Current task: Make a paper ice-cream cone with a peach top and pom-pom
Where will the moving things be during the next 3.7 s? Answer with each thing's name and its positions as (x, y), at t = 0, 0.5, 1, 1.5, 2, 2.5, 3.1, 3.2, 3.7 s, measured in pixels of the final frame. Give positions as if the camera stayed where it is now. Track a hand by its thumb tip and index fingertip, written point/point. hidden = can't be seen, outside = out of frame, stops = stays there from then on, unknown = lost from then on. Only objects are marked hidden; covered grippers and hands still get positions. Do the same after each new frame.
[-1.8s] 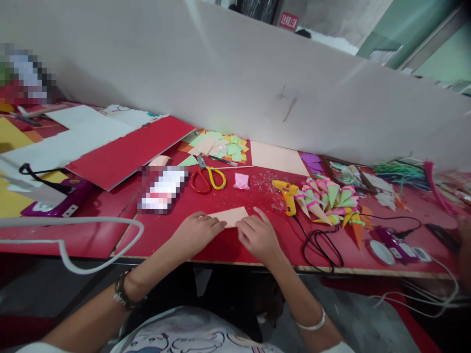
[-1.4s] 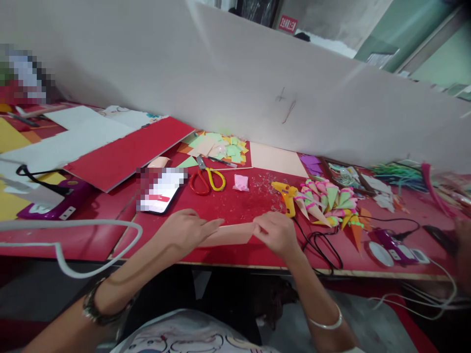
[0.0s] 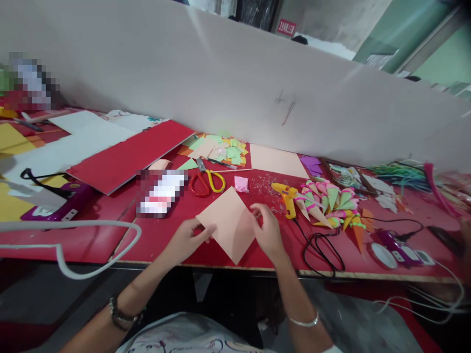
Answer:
peach paper sheet: (230, 225) (223, 232) (222, 235) (220, 236) (230, 215) (228, 225) (222, 239) stops
left hand: (215, 227)/(213, 236) (226, 238)/(227, 230) (224, 242)/(222, 237) (215, 237)/(220, 221) (193, 208)/(194, 203) (212, 195)/(213, 190) (216, 195)/(201, 210) stops
right hand: (252, 215)/(250, 212) (213, 253)/(222, 234) (211, 255)/(218, 238) (221, 241)/(220, 231) (259, 211)/(255, 203) (252, 215)/(245, 211) (255, 214)/(249, 218) (254, 214)/(249, 218) (253, 216)/(249, 221)

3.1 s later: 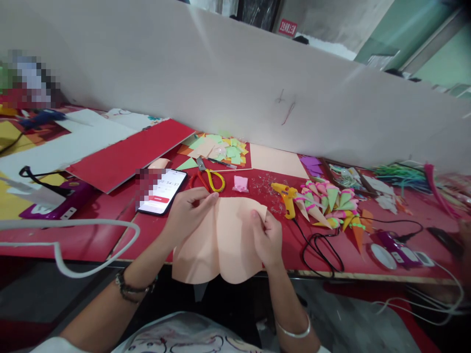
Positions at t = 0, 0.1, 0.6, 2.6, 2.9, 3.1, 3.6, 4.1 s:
peach paper sheet: (221, 238) (220, 239) (222, 236) (274, 217) (249, 230) (242, 235) (233, 231) (228, 232)
peach paper half-sheet: hidden hidden hidden hidden (214, 187) (215, 176) stops
right hand: (254, 213)/(249, 217) (254, 213)/(248, 217) (253, 215)/(249, 221) (288, 219)/(281, 216) (262, 225)/(258, 221) (255, 227)/(254, 219) (256, 230)/(243, 225) (238, 239)/(237, 242)

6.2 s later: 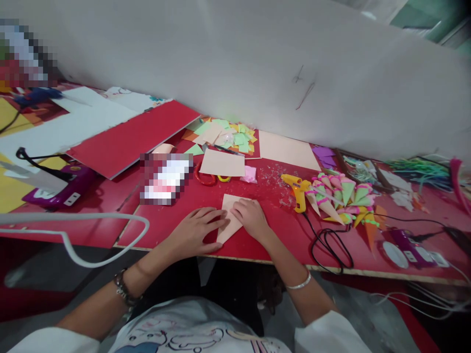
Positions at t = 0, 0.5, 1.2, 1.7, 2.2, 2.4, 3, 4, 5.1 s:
peach paper sheet: (230, 220) (232, 216) (234, 217) (234, 217) (234, 217) (231, 220) (234, 218) (235, 230) (235, 223)
smartphone: (166, 178) (166, 178) (166, 178) (168, 177) (169, 178) (167, 187) (161, 192) stops
left hand: (221, 244)/(231, 220) (217, 248)/(227, 218) (217, 249)/(228, 218) (195, 179)/(192, 161) (177, 193)/(150, 166) (173, 204)/(148, 175) (227, 237)/(240, 229) (214, 249)/(226, 246) (222, 234)/(212, 234)
right hand: (231, 209)/(234, 212) (236, 235)/(224, 230) (270, 225)/(253, 217) (269, 227)/(256, 213) (264, 226)/(255, 214) (263, 229)/(252, 219) (240, 257)/(244, 231) (239, 251)/(231, 238) (237, 232)/(243, 235)

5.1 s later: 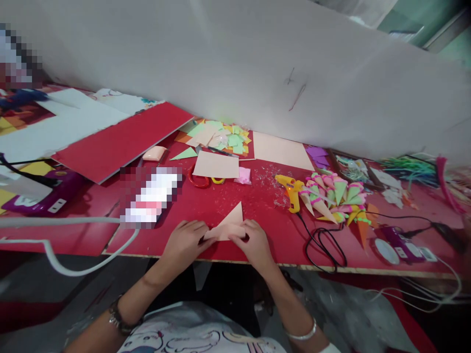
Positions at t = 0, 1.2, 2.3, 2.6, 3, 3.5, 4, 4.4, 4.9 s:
small peach paper strip: hidden hidden hidden hidden hidden (244, 230) (247, 230) (254, 230) (274, 245)
left hand: (216, 237)/(206, 238) (187, 248)/(209, 243) (199, 240)/(216, 233) (223, 231)/(231, 225) (224, 228)/(230, 216) (227, 227)/(233, 213) (227, 226)/(235, 210) stops
right hand: (231, 234)/(237, 237) (237, 247)/(217, 241) (234, 237)/(225, 232) (245, 220)/(238, 228) (245, 212)/(240, 210) (246, 218)/(242, 209) (244, 229)/(249, 214) (255, 235)/(251, 226) (277, 246)/(271, 240)

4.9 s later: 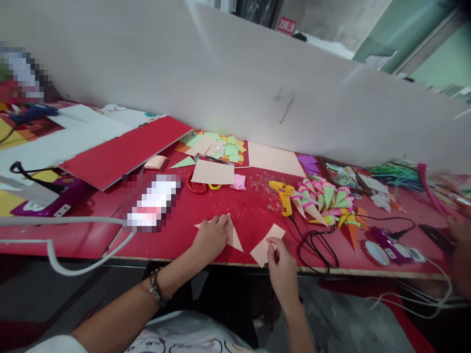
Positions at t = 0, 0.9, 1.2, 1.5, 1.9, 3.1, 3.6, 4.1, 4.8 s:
peach paper sheet: (230, 235) (221, 227) (222, 227) (219, 229) (216, 237) (217, 234) stops
small peach paper strip: (267, 245) (205, 145) (203, 139) (203, 139) (203, 139) hidden hidden hidden hidden
left hand: (225, 229)/(232, 215) (208, 151)/(207, 150) (208, 136)/(209, 137) (193, 167)/(198, 162) (195, 262)/(219, 233) (200, 242)/(197, 243) (199, 241)/(197, 247) (200, 234)/(189, 242) (194, 237)/(210, 229)
right hand: (271, 247)/(265, 242) (229, 237)/(233, 217) (234, 237)/(236, 216) (234, 235)/(231, 222) (236, 234)/(226, 236) (233, 237)/(235, 241) (235, 236)/(234, 241) (233, 229)/(238, 238) (233, 228)/(231, 221)

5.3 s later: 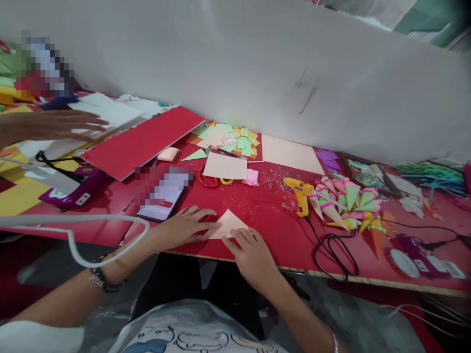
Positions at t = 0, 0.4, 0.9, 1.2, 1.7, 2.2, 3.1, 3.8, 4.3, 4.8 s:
peach paper sheet: (228, 225) (229, 226) (228, 227) (230, 223) (229, 224) (229, 224) (218, 238) (225, 229) (224, 230) (226, 240)
left hand: (205, 234)/(220, 225) (204, 234)/(218, 228) (181, 187)/(187, 171) (224, 261)/(233, 236) (205, 260)/(216, 236) (192, 253)/(202, 237) (194, 255)/(207, 251) (219, 236)/(216, 240) (204, 227)/(192, 236) (218, 224)/(213, 228)
right hand: (233, 250)/(223, 239) (263, 253)/(250, 236) (255, 251)/(251, 236) (251, 247)/(242, 232) (259, 252)/(248, 235) (263, 244)/(258, 236) (213, 260)/(212, 246) (225, 234)/(225, 238) (263, 216)/(258, 211) (225, 226)/(227, 229)

